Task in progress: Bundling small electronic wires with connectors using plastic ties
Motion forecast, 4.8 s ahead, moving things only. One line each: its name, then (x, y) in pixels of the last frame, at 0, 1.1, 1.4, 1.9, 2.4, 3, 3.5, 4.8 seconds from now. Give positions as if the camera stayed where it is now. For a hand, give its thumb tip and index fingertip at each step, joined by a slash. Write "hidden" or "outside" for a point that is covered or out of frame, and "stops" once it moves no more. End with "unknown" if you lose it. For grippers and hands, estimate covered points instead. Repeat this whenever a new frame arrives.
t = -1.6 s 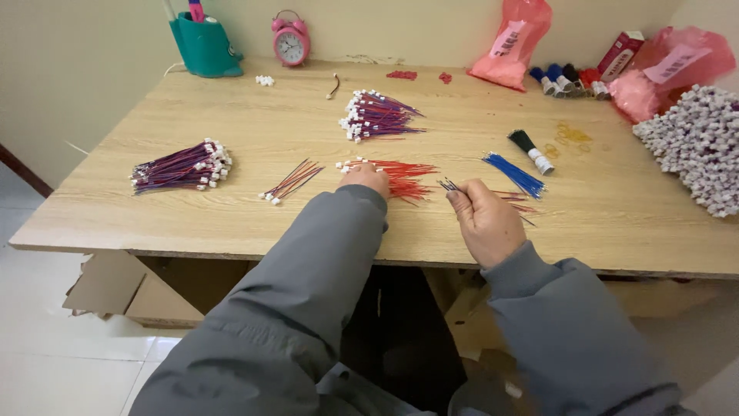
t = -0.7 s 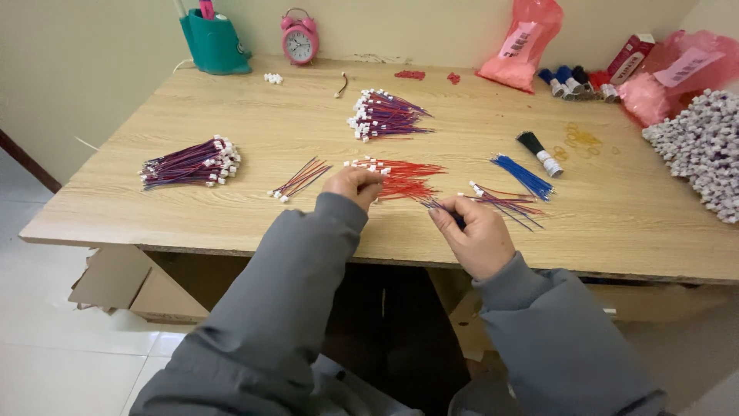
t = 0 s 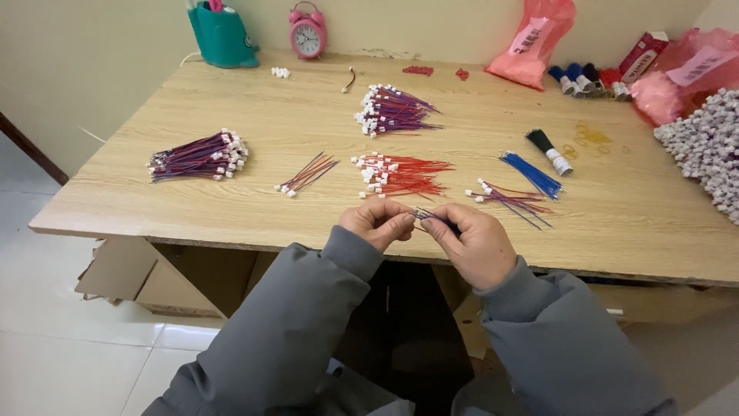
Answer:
small bunch of blue wires: (439, 220) (443, 217) (443, 218) (443, 217) (442, 219) (517, 172) (458, 200) (433, 204)
red wire with white connector: hidden hidden hidden hidden hidden hidden (372, 191) (416, 208)
left hand: (412, 218)/(412, 212) (405, 219)/(405, 202) (405, 220)/(404, 204) (408, 221)/(405, 206) (411, 219)/(407, 203) (368, 201)/(366, 189) (364, 199)/(364, 193) (412, 207)/(412, 195)
right hand: (427, 219)/(424, 219) (429, 220)/(431, 223) (430, 220)/(435, 223) (431, 220)/(433, 222) (432, 217)/(434, 217) (510, 179)/(515, 179) (461, 205)/(453, 212) (433, 208)/(426, 211)

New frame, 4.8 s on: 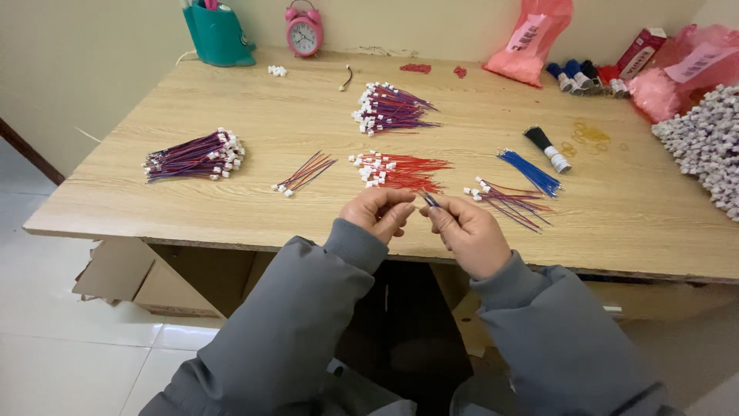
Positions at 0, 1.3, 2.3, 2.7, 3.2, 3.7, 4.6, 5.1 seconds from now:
small bunch of blue wires: (433, 202) (443, 222) (441, 212) (440, 216) (508, 180) (493, 175) (440, 211) (431, 219)
red wire with white connector: (416, 206) (412, 211) (414, 214) (419, 218) (490, 183) hidden hidden hidden
red wire with white connector: hidden hidden hidden hidden hidden hidden (402, 201) (428, 210)
left hand: (411, 205)/(412, 193) (402, 209)/(404, 193) (407, 215)/(408, 197) (414, 218)/(415, 199) (364, 195)/(368, 184) (382, 196)/(380, 190) (392, 199)/(394, 194) (413, 218)/(414, 210)
right hand: (433, 206)/(425, 209) (425, 221)/(426, 216) (427, 216)/(427, 213) (427, 217)/(427, 216) (502, 185)/(509, 186) (485, 179)/(487, 178) (437, 214)/(437, 215) (424, 220)/(421, 220)

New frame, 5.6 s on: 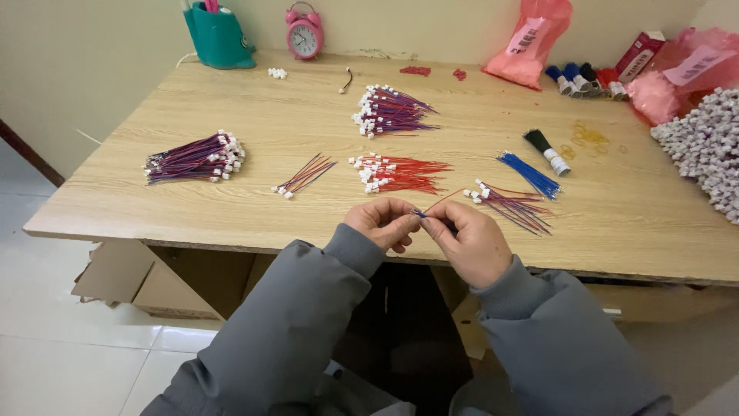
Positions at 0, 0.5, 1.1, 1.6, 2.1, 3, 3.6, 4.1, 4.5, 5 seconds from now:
small bunch of blue wires: (430, 217) (447, 215) (439, 218) (441, 216) (440, 218) (506, 173) (453, 191) (427, 208) (428, 213) (445, 211)
red wire with white connector: (427, 209) (417, 211) (414, 215) (416, 216) (420, 217) (486, 189) hidden hidden hidden hidden
red wire with white connector: hidden hidden hidden hidden hidden hidden (366, 175) (418, 212) stops
left hand: (417, 220)/(415, 213) (414, 218)/(412, 206) (405, 215)/(411, 207) (406, 216)/(413, 208) (412, 217)/(417, 209) (372, 195)/(366, 183) (360, 182)/(358, 174) (415, 213)/(416, 200) (418, 214)/(414, 205) (410, 213)/(412, 204)
right hand: (425, 219)/(423, 219) (430, 216)/(430, 213) (433, 219)/(431, 218) (430, 218)/(435, 219) (428, 217)/(433, 219) (497, 177)/(499, 175) (452, 196)/(447, 202) (426, 210)/(423, 215) (426, 216)/(424, 219) (429, 213)/(428, 209)

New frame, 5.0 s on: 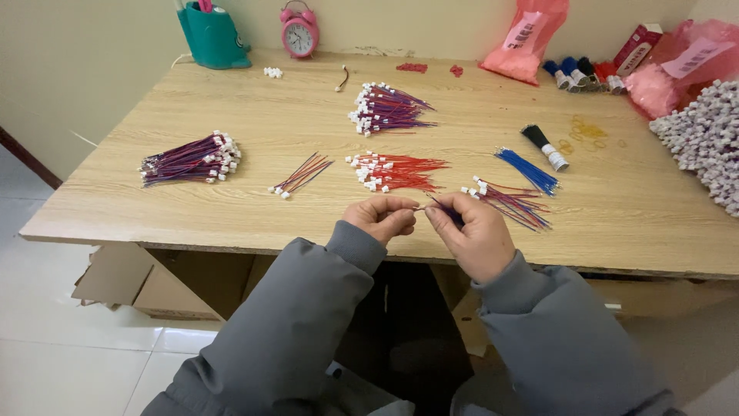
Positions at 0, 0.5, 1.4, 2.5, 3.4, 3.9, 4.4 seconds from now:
small bunch of blue wires: (445, 209) (437, 210) (435, 217) (477, 187) (436, 201) (435, 207) (422, 217)
red wire with white connector: (418, 209) (410, 213) (410, 215) (458, 186) hidden hidden hidden
red wire with white connector: hidden hidden hidden hidden hidden (379, 191) (411, 215)
left hand: (409, 211)/(412, 202) (406, 218)/(405, 196) (408, 220)/(405, 201) (378, 201)/(379, 181) (394, 190)/(388, 184) (380, 198)/(381, 185) (409, 216)/(409, 208)
right hand: (429, 211)/(428, 207) (429, 210)/(426, 209) (428, 218)/(428, 216) (467, 192)/(470, 191) (437, 202)/(435, 203) (433, 209)/(430, 209) (418, 220)/(414, 221)

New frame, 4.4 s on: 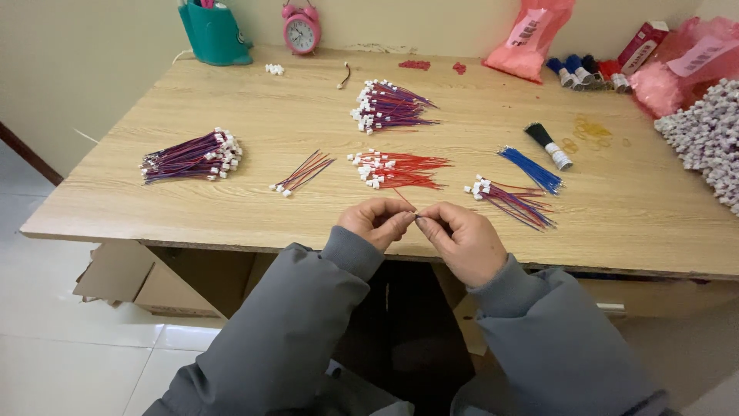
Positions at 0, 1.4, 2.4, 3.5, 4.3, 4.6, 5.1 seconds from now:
red wire with white connector: (403, 198) (403, 198) (403, 198) (394, 196) (394, 203) (408, 218) (407, 214)
left hand: (411, 216)/(411, 207) (402, 222)/(406, 205) (408, 226)/(410, 206) (369, 195)/(369, 177) (376, 185)/(378, 177) (395, 200)/(395, 191) (396, 204)/(402, 198)
right hand: (421, 220)/(416, 221) (423, 220)/(427, 219) (422, 227)/(427, 229) (416, 195)/(423, 191) (413, 208)/(421, 208) (419, 205)/(417, 206) (416, 210)/(415, 211)

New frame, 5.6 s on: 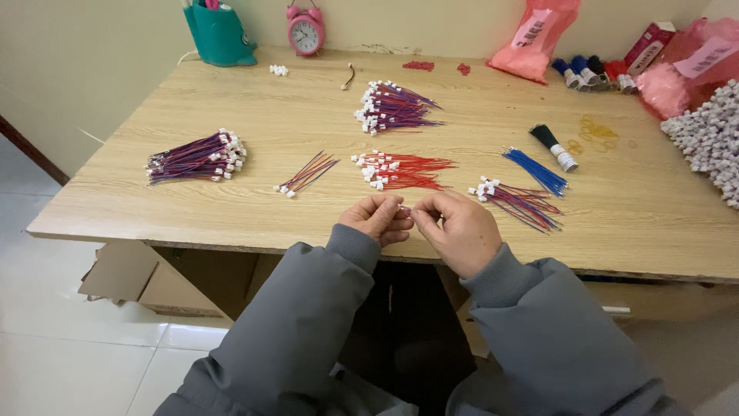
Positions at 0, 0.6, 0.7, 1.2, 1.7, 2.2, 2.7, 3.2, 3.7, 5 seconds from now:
red wire with white connector: (405, 208) (405, 210) (406, 210) (412, 212) (427, 178) hidden hidden hidden hidden hidden
bunch of red and blue wires with connectors: (515, 200) (515, 200) (515, 200) (515, 200) (515, 200) (417, 179) (422, 176) (523, 163) (424, 113) hidden
few red and blue wires with connectors: (306, 173) (306, 173) (306, 173) (306, 173) (306, 173) (306, 173) (306, 173) (306, 173) (306, 173) (375, 88)
left hand: (394, 201)/(401, 201) (397, 202)/(403, 203) (397, 202)/(403, 203) (402, 206)/(406, 205) (355, 205)/(352, 190) (325, 222)/(328, 208) (340, 214)/(343, 202) (393, 198)/(397, 189) (399, 206)/(406, 199) (409, 228)/(418, 227)
right hand: (416, 212)/(417, 211) (415, 212)/(419, 215) (415, 213)/(419, 215) (412, 214)/(415, 215) (431, 181)/(435, 182) (410, 186)/(419, 167) (429, 185)/(432, 178) (520, 174)/(525, 179) (427, 126)/(428, 123) (384, 106)/(395, 103)

